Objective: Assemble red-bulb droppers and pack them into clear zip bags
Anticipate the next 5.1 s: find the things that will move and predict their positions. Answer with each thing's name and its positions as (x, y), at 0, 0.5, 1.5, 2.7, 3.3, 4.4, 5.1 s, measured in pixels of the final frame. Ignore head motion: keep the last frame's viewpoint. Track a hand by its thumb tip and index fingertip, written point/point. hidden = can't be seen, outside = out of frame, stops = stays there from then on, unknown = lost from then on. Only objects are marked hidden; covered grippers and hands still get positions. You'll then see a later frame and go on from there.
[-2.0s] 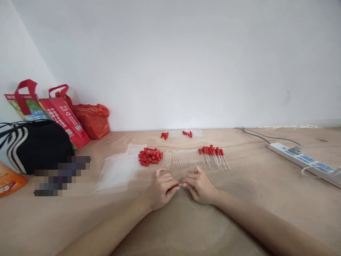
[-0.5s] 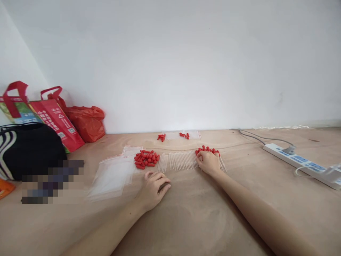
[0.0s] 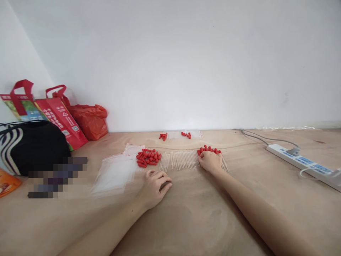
red rubber bulb: hidden (153, 153) (169, 186) (172, 183) (173, 190) (203, 146) hidden
clear glass dropper tube: hidden (198, 159) (185, 188) (182, 183) (182, 189) (210, 155) hidden
left hand: (170, 184)/(172, 184) (157, 154)/(154, 155) (174, 187)/(174, 181) (174, 183)/(175, 185) (175, 190)/(176, 194) (171, 188)/(174, 180) (170, 188)/(172, 184)
right hand: (202, 156)/(201, 161) (203, 156)/(201, 159) (190, 186)/(193, 187) (187, 185)/(183, 185) (187, 190)/(184, 192) (207, 154)/(206, 155) (199, 157)/(200, 162)

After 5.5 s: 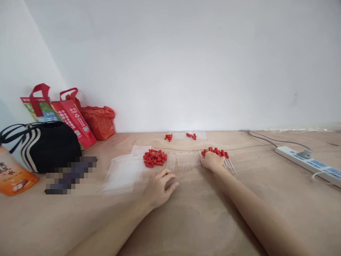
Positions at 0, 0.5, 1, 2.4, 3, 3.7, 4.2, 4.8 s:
red rubber bulb: hidden (154, 146) (163, 154) (181, 185) (181, 190) (180, 187) (211, 150) hidden
clear glass dropper tube: (202, 161) (191, 187) (191, 185) (189, 185) (190, 189) (190, 186) (215, 159) hidden
left hand: (175, 182)/(175, 179) (156, 147)/(155, 144) (165, 155)/(164, 155) (182, 186)/(183, 189) (186, 190)/(184, 194) (184, 187)/(182, 189) (179, 186)/(180, 177) (179, 187)/(179, 184)
right hand: (204, 158)/(204, 161) (198, 191)/(201, 191) (195, 184)/(198, 187) (194, 187)/(189, 188) (193, 189)/(190, 193) (193, 187)/(192, 189) (210, 154)/(211, 156) (204, 158)/(205, 160)

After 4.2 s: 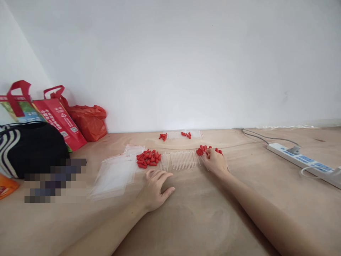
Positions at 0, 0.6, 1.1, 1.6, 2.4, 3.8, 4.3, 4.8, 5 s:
red rubber bulb: hidden hidden hidden (154, 152) (174, 182) (175, 186) (176, 191) (179, 172) (196, 148)
clear glass dropper tube: hidden hidden hidden (196, 160) (191, 171) (183, 185) (184, 190) (188, 178) (201, 158)
left hand: (173, 187)/(174, 178) (173, 188)/(172, 185) (161, 165)/(159, 166) (157, 152)/(155, 157) (173, 182)/(175, 184) (177, 187)/(178, 190) (179, 190)/(179, 194) (173, 182)/(176, 171) (173, 185)/(177, 179)
right hand: (205, 153)/(206, 155) (199, 157)/(200, 159) (197, 158)/(202, 162) (199, 155)/(201, 159) (198, 175)/(193, 176) (191, 185)/(186, 188) (189, 189)/(187, 192) (193, 180)/(191, 181) (201, 158)/(200, 156)

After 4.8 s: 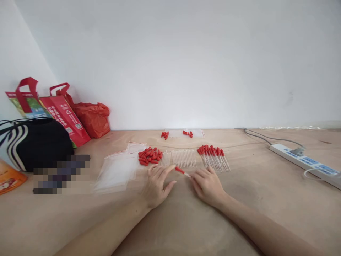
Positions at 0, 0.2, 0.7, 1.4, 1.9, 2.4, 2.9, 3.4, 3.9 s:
red rubber bulb: (180, 170) (197, 147) (197, 150) stops
clear glass dropper tube: (189, 176) (202, 156) (200, 159) hidden hidden hidden hidden hidden hidden
red rubber bulb: hidden hidden hidden hidden hidden hidden (162, 159) (174, 182) (178, 178)
clear glass dropper tube: hidden hidden hidden (193, 159) (192, 164) (189, 182) (189, 183) (189, 185) (188, 179)
left hand: (174, 179)/(176, 169) (174, 182)/(177, 176) (173, 183)/(176, 183) (173, 184)/(175, 185) (160, 165)/(159, 166) (151, 142)/(149, 139) (166, 159)/(163, 163) (174, 182)/(175, 183) (177, 180)/(181, 179)
right hand: (193, 178)/(191, 179) (201, 157)/(201, 154) (199, 155)/(200, 157) (197, 157)/(198, 160) (195, 167)/(197, 171) (195, 186)/(199, 186) (195, 185)/(198, 187) (192, 186)/(195, 186) (193, 180)/(191, 180)

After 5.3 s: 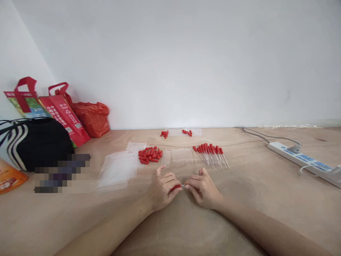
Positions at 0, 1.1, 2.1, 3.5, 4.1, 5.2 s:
red rubber bulb: (176, 187) (195, 147) hidden hidden hidden hidden
clear glass dropper tube: (185, 186) (199, 157) hidden hidden hidden hidden
red rubber bulb: hidden hidden hidden (174, 174) (177, 178) (177, 185)
clear glass dropper tube: hidden hidden (193, 158) (190, 179) (186, 178) (185, 184)
left hand: (181, 187)/(180, 190) (174, 181)/(176, 176) (165, 166)/(163, 165) (174, 177)/(177, 175) (178, 179)/(179, 180) (180, 185)/(180, 188)
right hand: (187, 185)/(186, 190) (202, 154)/(202, 159) (197, 155)/(198, 158) (192, 178)/(194, 180) (190, 179)/(187, 182) (190, 182)/(188, 187)

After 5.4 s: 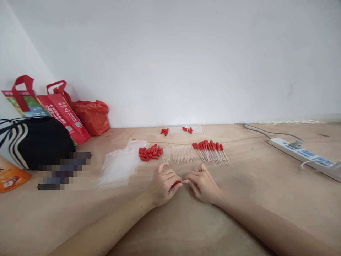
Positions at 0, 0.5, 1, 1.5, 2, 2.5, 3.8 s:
red rubber bulb: (177, 183) (175, 175) (203, 145) hidden hidden hidden hidden
clear glass dropper tube: (185, 181) (185, 178) (207, 154) hidden hidden hidden hidden
red rubber bulb: hidden hidden hidden hidden hidden (154, 146) (176, 175)
clear glass dropper tube: hidden hidden hidden hidden (190, 155) (195, 152) (186, 175)
left hand: (181, 182)/(180, 185) (176, 176)/(178, 172) (172, 176)/(172, 177) (172, 175)/(172, 178) (158, 156)/(158, 158) (156, 145)/(152, 148) (175, 176)/(179, 176)
right hand: (188, 179)/(187, 185) (189, 179)/(190, 181) (201, 147)/(204, 154) (194, 152)/(196, 155) (193, 153)/(194, 155) (199, 155)/(201, 157) (192, 176)/(188, 178)

